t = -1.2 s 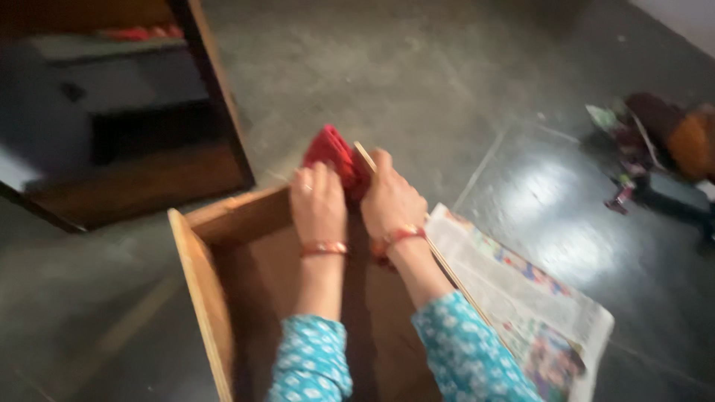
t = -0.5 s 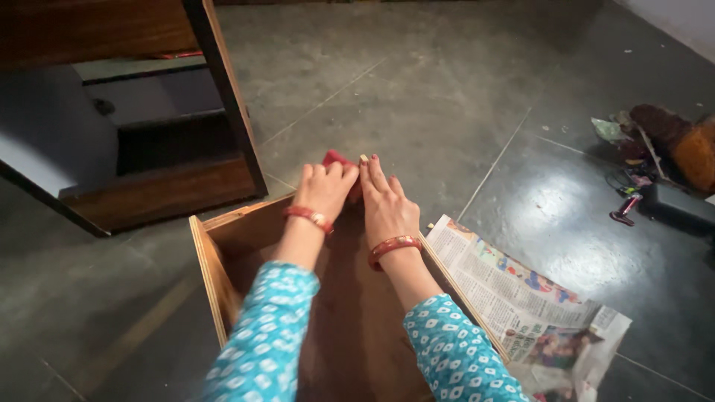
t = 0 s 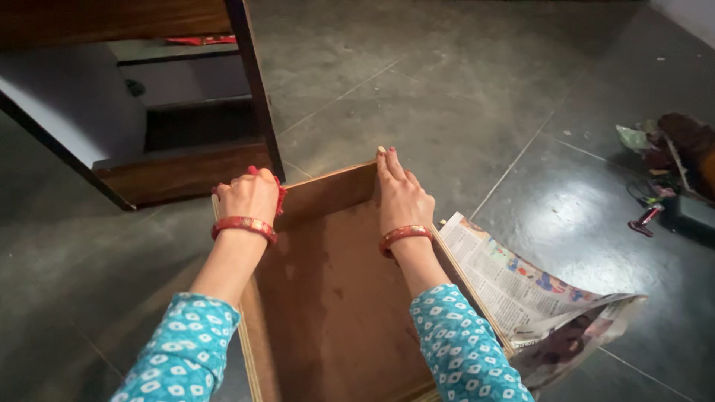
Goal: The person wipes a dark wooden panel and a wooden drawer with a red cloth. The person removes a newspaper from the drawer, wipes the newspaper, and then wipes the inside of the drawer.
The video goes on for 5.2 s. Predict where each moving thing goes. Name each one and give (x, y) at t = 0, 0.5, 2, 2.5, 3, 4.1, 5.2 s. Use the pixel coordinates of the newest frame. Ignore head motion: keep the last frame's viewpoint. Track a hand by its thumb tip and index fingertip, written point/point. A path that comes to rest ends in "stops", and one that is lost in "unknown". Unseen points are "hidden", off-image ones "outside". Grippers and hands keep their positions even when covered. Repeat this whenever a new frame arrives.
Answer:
red cloth: (268, 190) (240, 214) (268, 321) (276, 320) (292, 378) (457, 343) (429, 238)
left hand: (271, 188)/(261, 186) (232, 210)/(232, 190) (254, 329)/(253, 326) (264, 332)/(257, 320) (275, 377)/(269, 349) (301, 337)/(278, 301) (452, 343)/(449, 317)
right hand: (396, 186)/(382, 148) (392, 196)/(379, 150) (345, 294)/(359, 276) (372, 306)/(360, 274) (345, 303)/(351, 270) (456, 350)/(449, 315) (438, 251)/(420, 218)

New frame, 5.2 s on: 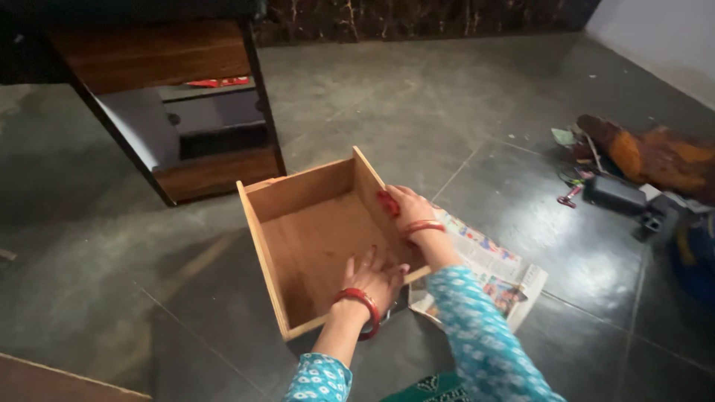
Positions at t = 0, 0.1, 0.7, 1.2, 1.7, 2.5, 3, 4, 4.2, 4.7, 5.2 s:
red cloth: (389, 202) (398, 206) (367, 173) (351, 146) (352, 157) (351, 153) hidden hidden hidden hidden hidden
left hand: (404, 272)/(405, 260) (403, 268)/(399, 245) (374, 221)/(360, 187) (353, 214)/(338, 187) (341, 222)/(327, 191) (299, 200)/(267, 179) (302, 190)/(294, 176) (273, 180)/(244, 149) (262, 163)/(230, 138) (254, 177)/(225, 162) (260, 206)/(243, 172)
right hand: (396, 212)/(382, 188) (407, 215)/(389, 188) (380, 179)/(370, 153) (359, 151)/(355, 126) (354, 158)/(349, 136) (346, 162)/(335, 135) (330, 205)/(328, 175) (249, 193)/(240, 172) (241, 187)/(227, 163) (323, 230)/(314, 223) (296, 264)/(291, 268)

